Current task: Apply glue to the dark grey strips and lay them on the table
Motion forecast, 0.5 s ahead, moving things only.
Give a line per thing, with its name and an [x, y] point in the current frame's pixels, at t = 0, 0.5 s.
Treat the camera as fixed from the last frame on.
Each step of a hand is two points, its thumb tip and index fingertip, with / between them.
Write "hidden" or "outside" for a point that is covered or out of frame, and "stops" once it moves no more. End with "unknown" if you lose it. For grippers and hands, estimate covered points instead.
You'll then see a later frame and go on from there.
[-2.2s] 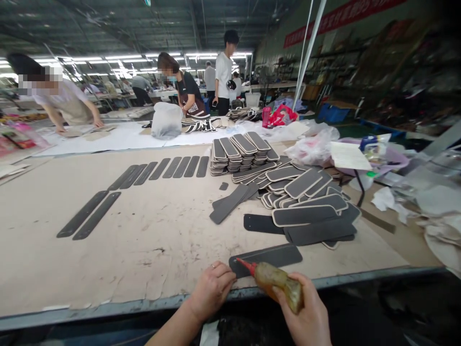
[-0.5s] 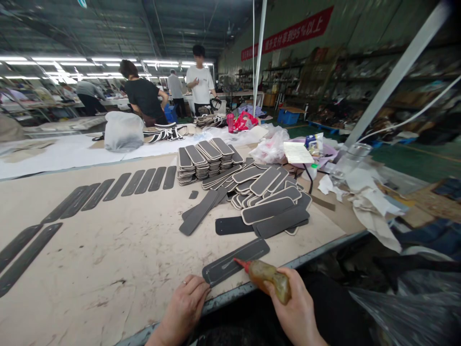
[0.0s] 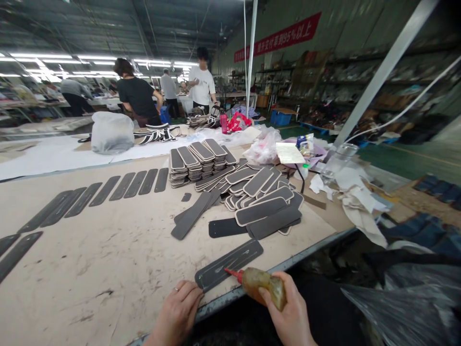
glue squeeze bottle with red nozzle: [260, 284] [287, 259]
right hand: [266, 286]/[272, 277] [290, 262]/[300, 256]

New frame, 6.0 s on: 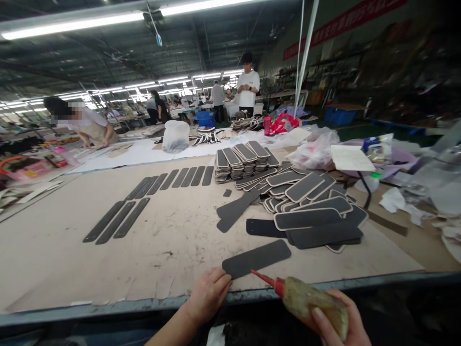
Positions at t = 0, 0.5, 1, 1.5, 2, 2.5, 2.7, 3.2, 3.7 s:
glue squeeze bottle with red nozzle: hidden [257, 280] [278, 273] [314, 262] [264, 281] [267, 290] [288, 285] [285, 278] [303, 263]

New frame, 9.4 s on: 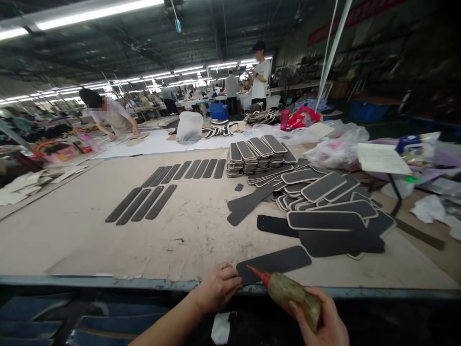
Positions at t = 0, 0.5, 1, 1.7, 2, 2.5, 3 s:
glue squeeze bottle with red nozzle: [290, 295] [281, 289] [326, 276] [288, 294] [284, 298] [320, 300] [300, 294]
right hand: [297, 303]/[305, 292] [289, 297]/[293, 288] [331, 283]/[345, 279] [295, 302]/[302, 293] [289, 304]/[294, 293] [326, 304]/[335, 297] [309, 302]/[315, 293]

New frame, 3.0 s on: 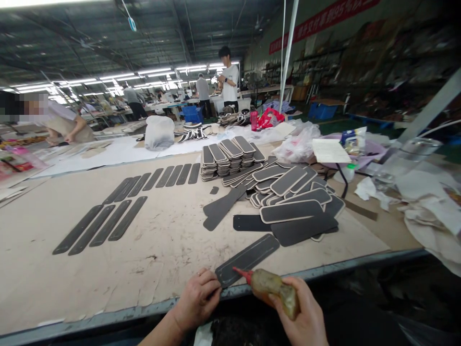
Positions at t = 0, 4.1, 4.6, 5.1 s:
glue squeeze bottle with red nozzle: [271, 287] hidden [351, 288] [272, 282]
dark grey rounded strip: [305, 228] [306, 229] [292, 233] [250, 256]
left hand: [218, 288]/[223, 292] [285, 245]/[283, 250] [261, 245]/[264, 247] [217, 285]/[226, 279]

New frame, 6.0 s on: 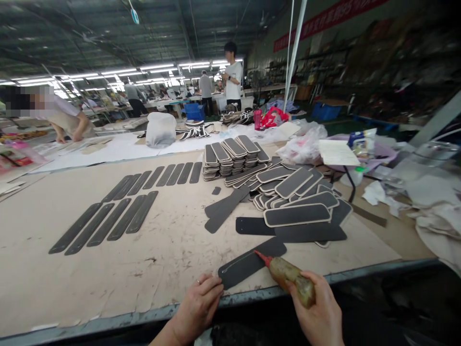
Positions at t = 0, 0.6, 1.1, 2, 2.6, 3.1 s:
glue squeeze bottle with red nozzle: [288, 276] [303, 275] [259, 295] [306, 286] [309, 273] [316, 265]
left hand: [217, 293]/[227, 289] [218, 292]/[227, 288] [220, 292]/[228, 289] [221, 290]/[229, 289] [223, 288]/[230, 288] [225, 288]/[229, 292]
right hand: [293, 283]/[301, 275] [304, 283]/[318, 275] [266, 302]/[271, 290] [309, 292]/[319, 284] [311, 280]/[322, 273] [320, 269]/[332, 264]

